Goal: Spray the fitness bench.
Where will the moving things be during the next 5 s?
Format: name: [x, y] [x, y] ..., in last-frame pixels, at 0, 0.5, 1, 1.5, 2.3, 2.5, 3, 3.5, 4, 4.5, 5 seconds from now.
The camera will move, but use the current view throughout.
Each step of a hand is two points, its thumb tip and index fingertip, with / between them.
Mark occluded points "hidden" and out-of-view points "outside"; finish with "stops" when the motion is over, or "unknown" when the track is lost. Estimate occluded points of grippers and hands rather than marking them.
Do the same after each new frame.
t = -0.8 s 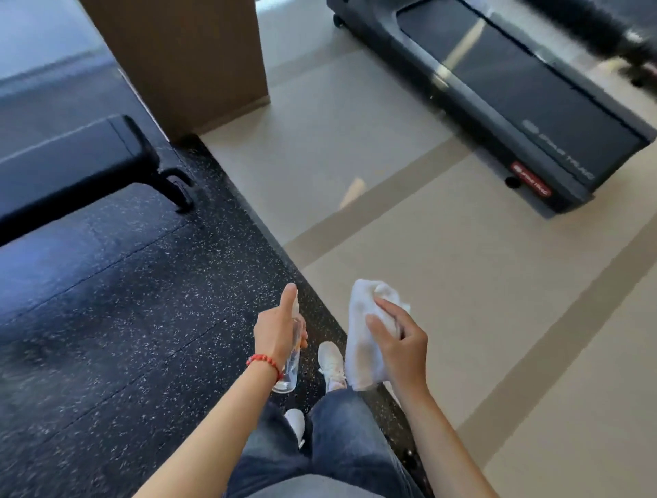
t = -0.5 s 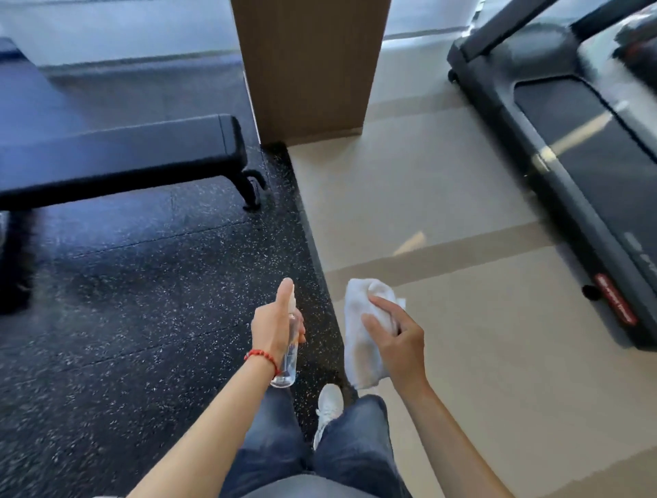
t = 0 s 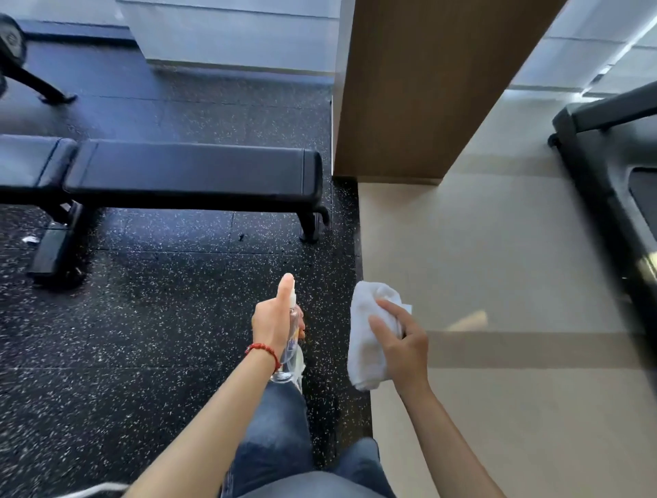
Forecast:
small clear spray bottle: [291, 337] [262, 209] [269, 149] [247, 138] [115, 126] [87, 121] [33, 103] outside outside outside outside
folded white cloth: [372, 333] [327, 192] [328, 129] [305, 117] [176, 95] [150, 89] [95, 72] [24, 55] outside outside outside
left hand: [288, 274]/[301, 320] [258, 160]/[272, 197] [261, 116]/[274, 141] [236, 104]/[252, 133] [107, 101]/[124, 120] [74, 94]/[95, 117] [5, 79]/[35, 99] outside outside outside outside
right hand: [370, 316]/[376, 301] [326, 183]/[329, 165] [326, 124]/[327, 109] [303, 112]/[304, 100] [177, 91]/[178, 79] [150, 86]/[149, 72] [94, 69]/[89, 57] [21, 53]/[11, 41] outside outside outside

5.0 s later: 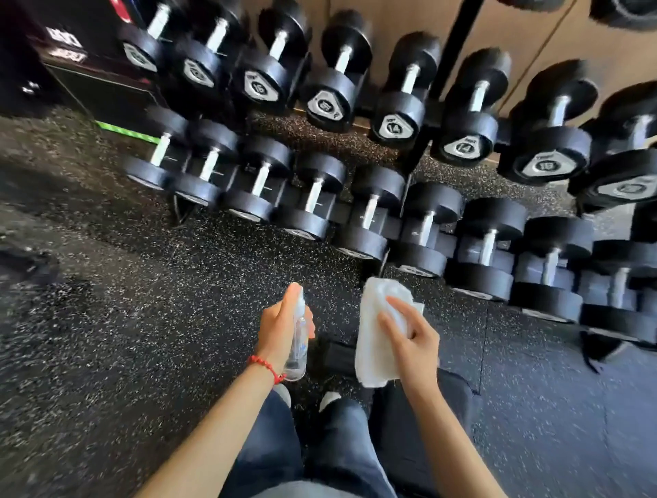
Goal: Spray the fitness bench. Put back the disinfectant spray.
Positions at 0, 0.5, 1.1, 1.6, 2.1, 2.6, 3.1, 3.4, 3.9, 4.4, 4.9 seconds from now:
small clear spray bottle: [299, 338] [127, 308] outside outside outside outside outside outside outside outside outside
folded white cloth: [380, 331] [193, 270] [11, 213] outside outside outside outside outside outside outside outside
left hand: [296, 283]/[310, 322] [97, 263]/[134, 293] outside outside outside outside outside outside outside outside outside
right hand: [379, 312]/[385, 300] [187, 255]/[181, 241] [0, 202]/outside outside outside outside outside outside outside outside outside

